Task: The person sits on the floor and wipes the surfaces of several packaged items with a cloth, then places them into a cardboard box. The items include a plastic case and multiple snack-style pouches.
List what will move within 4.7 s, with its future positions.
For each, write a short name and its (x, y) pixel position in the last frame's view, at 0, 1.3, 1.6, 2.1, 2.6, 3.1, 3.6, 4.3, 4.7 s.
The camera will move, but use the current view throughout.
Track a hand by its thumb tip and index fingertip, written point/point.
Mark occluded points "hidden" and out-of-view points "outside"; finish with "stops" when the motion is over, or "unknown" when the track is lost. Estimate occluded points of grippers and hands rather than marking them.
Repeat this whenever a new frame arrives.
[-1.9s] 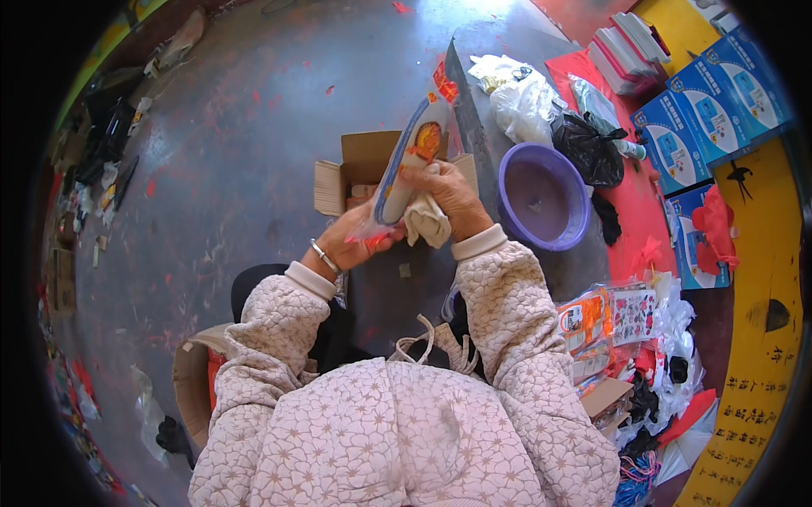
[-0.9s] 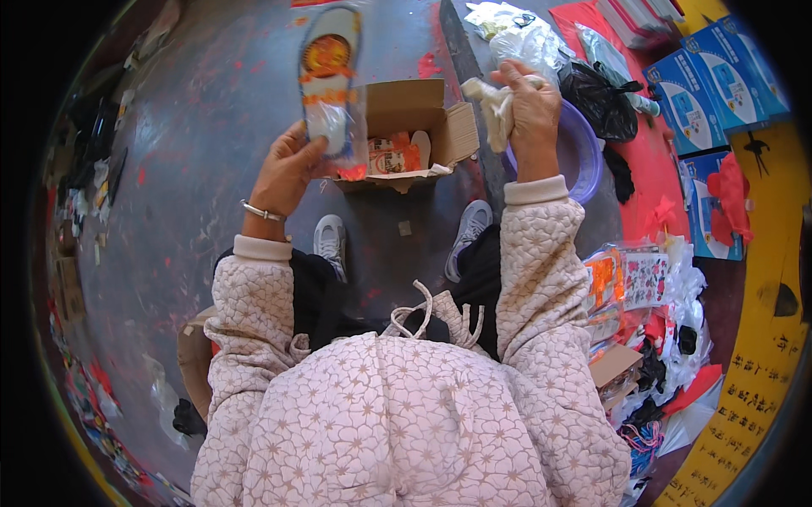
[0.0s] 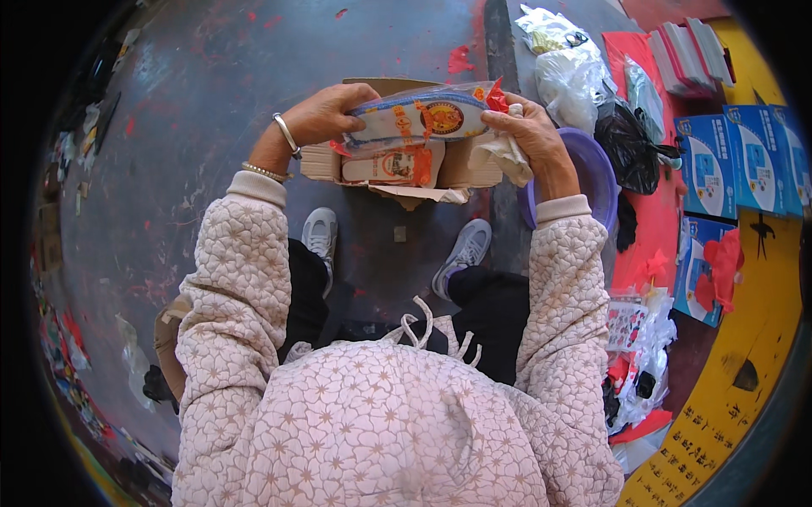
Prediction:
cream wiping cloth: (504, 155) (427, 173) (439, 185) (477, 174) (538, 158) (512, 373) hidden hidden hidden
blue-edged insole packet with red top: (419, 118) (388, 147) (394, 144) stops
orange and white insole pouch: (581, 325) (581, 325) (581, 325) (581, 325) (581, 325) (581, 325) (573, 326) (576, 317) (559, 315)
left hand: (361, 123)/(376, 107) (316, 130)/(319, 105) (316, 146)/(318, 122) (329, 170)/(332, 149) (355, 169)/(359, 165) (371, 209)/(385, 193) (373, 228)/(388, 210) (375, 234)/(385, 220) (391, 255)/(396, 244)
right hand: (482, 114)/(478, 103) (421, 138)/(433, 143) (400, 169)/(390, 155) (383, 168)/(377, 155) (543, 136)/(541, 140) (534, 355)/(532, 355) (542, 308)/(552, 320) (561, 306)/(569, 310) (554, 300)/(565, 309)

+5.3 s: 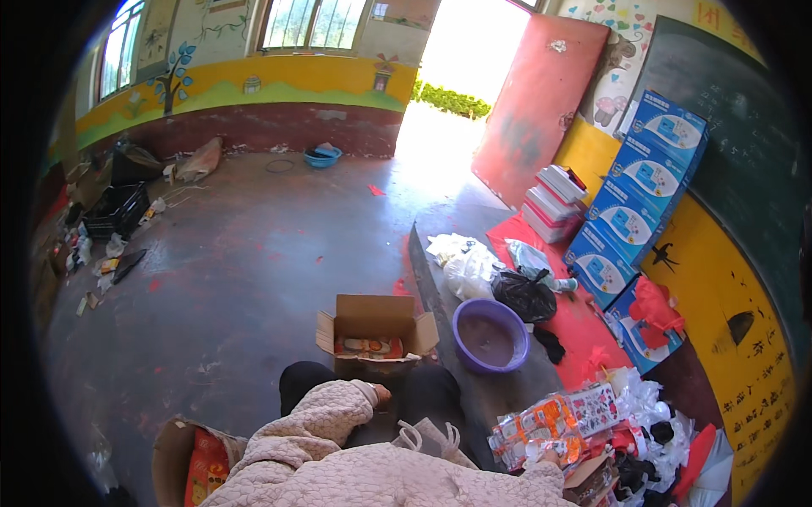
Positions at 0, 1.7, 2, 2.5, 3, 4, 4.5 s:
cream wiping cloth: hidden (391, 366) (385, 354) (381, 356) (378, 357) (378, 346) (431, 307)
orange and white insole pouch: (539, 427) (358, 308) (345, 295) (343, 298) (342, 291) (372, 303) (381, 323)
left hand: (382, 409)/(383, 404) (352, 304)/(361, 304) (330, 294)/(343, 293) (327, 295)/(339, 294) (355, 324)/(358, 303) (371, 356)/(385, 336) (367, 363)/(383, 347)
right hand: (550, 440)/(556, 446) (366, 342)/(369, 340) (365, 327)/(359, 330) (364, 331)/(361, 333) (369, 329)/(370, 333) (368, 320)/(360, 310) (436, 278)/(436, 276)

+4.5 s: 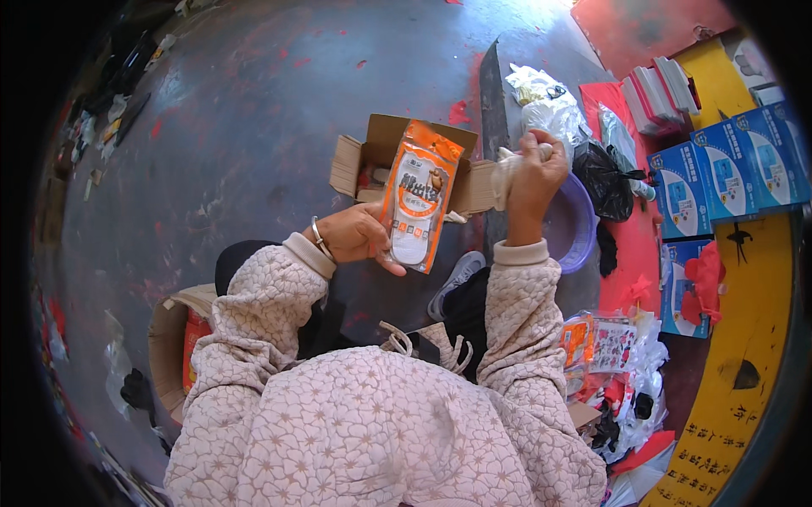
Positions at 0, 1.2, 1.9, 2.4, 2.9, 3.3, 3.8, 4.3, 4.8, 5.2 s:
cream wiping cloth: (506, 175) (476, 197) (488, 178) (506, 174) (465, 174) (429, 211) (457, 214) (483, 186) (467, 165) (445, 173)
orange and white insole pouch: (420, 196) (427, 158) (417, 174) (406, 162) (401, 141) (410, 141) (423, 160) (395, 188) (387, 180) (395, 190)
left hand: (386, 246)/(417, 218) (367, 157)/(383, 161) (372, 156)/(389, 141) (343, 143)/(372, 133) (324, 142)/(354, 128) (338, 140)/(368, 122) (346, 141)/(367, 144) (391, 202)/(402, 188) (382, 194)/(394, 176) (390, 184)/(399, 185)
right hand: (527, 136)/(528, 131) (472, 148)/(463, 146) (512, 135)/(515, 131) (526, 147)/(533, 127) (481, 147)/(489, 127) (426, 154)/(415, 156) (444, 159)/(432, 154) (502, 138)/(491, 140) (484, 141)/(485, 134) (473, 137)/(456, 118)

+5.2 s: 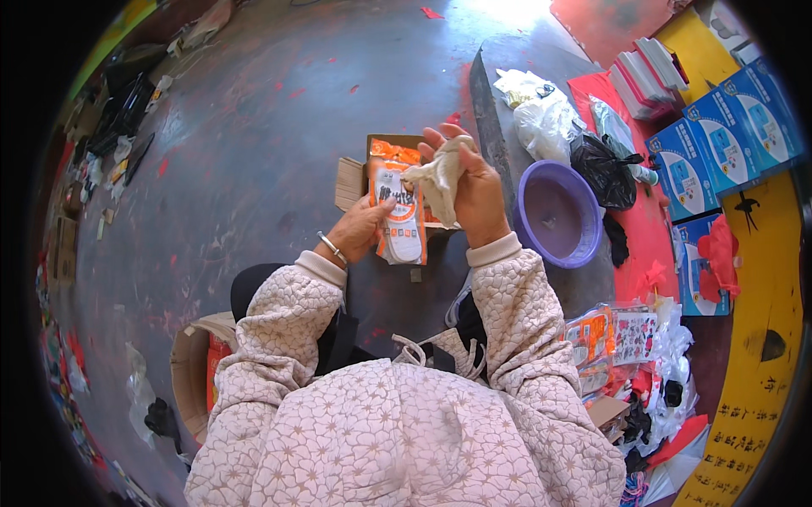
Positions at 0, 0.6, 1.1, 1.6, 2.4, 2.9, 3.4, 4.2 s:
cream wiping cloth: (440, 180) (438, 180) (413, 191) (419, 171) (408, 201) (460, 172) (445, 160) (448, 210)
orange and white insole pouch: (397, 203) (397, 197) (396, 199) (393, 193) (391, 200) (405, 212) (398, 207) (345, 158)
left hand: (392, 197)/(401, 198) (399, 197)/(406, 191) (403, 205)/(407, 187) (395, 190)/(402, 183) (397, 201)/(405, 185) (400, 218)/(411, 200) (397, 209)/(405, 195) (314, 153)/(343, 139)
right hand: (461, 142)/(444, 127) (451, 148)/(434, 140) (417, 164)/(423, 144) (435, 164)/(432, 163) (389, 196)/(396, 184) (472, 152)/(471, 144) (460, 149)/(452, 129) (448, 184)/(440, 182)

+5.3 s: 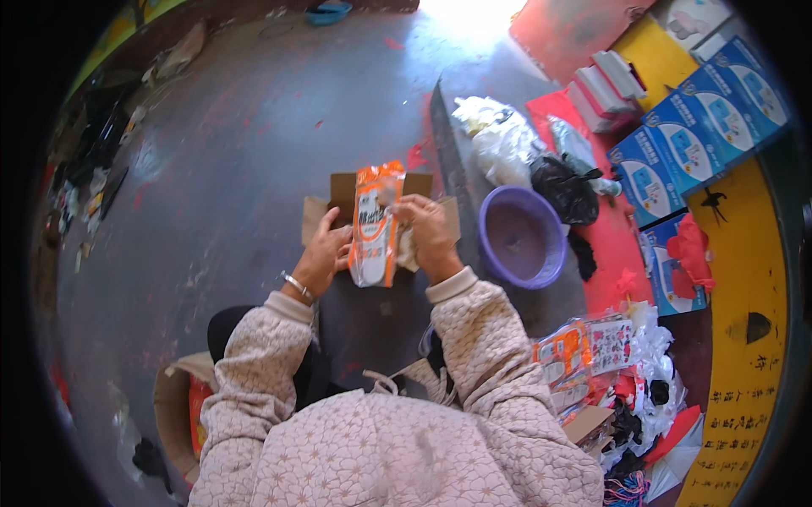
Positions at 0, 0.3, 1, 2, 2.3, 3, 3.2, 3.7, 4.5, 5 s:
cream wiping cloth: (407, 247) (378, 245) (417, 196) (369, 270) (405, 251) (418, 211) (433, 208) (410, 216) (428, 253) (430, 250)
orange and white insole pouch: (376, 223) (372, 224) (354, 223) (326, 215) (353, 226) (398, 163) (396, 157) (396, 165) (409, 238) (403, 245)
left hand: (345, 221)/(347, 214) (357, 223)/(385, 212) (329, 215)/(368, 211) (305, 216)/(333, 204) (351, 222)/(362, 194) (364, 172)/(374, 171) (364, 173)/(368, 170) (371, 174)/(379, 175) (354, 192)/(361, 188) (354, 200)/(360, 198)
right hand: (395, 204)/(393, 206) (368, 208)/(370, 209) (431, 179)/(429, 168) (364, 254)/(357, 241) (400, 193)/(389, 223) (423, 161)/(416, 157) (440, 156)/(421, 166) (408, 171)/(402, 171) (417, 232)/(422, 232) (408, 239)/(410, 237)

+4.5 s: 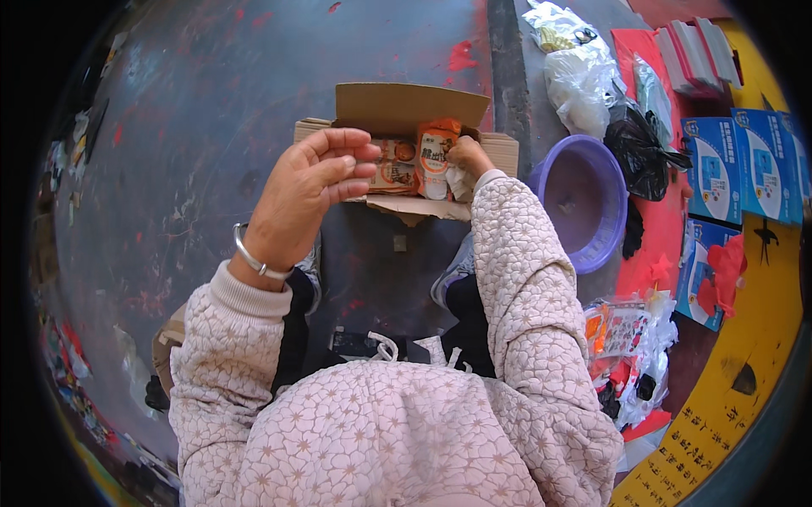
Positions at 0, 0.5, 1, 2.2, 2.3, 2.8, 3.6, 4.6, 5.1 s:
cream wiping cloth: (458, 181) (461, 177) (464, 174) (587, 380) (541, 394) (495, 367) (541, 379) hidden hidden
clear packet of grey insoles: hidden hidden hidden (574, 383) (572, 371) (570, 372) (579, 378) (570, 340) (568, 336)
left hand: (352, 154)/(365, 139) (352, 161)/(364, 153) (348, 170)/(362, 166) (420, 213)/(427, 207) (417, 231)/(422, 222) (414, 279)/(416, 274) (433, 266)/(436, 256) (412, 259)/(420, 246) (437, 275)/(443, 261)
right hand: (447, 154)/(454, 153) (435, 160)/(438, 157) (432, 177)/(435, 178) (611, 359)/(602, 360) (558, 378)/(555, 380) (517, 351)/(514, 353) (569, 378)/(567, 373) (539, 335)/(546, 340) (548, 336)/(556, 340)

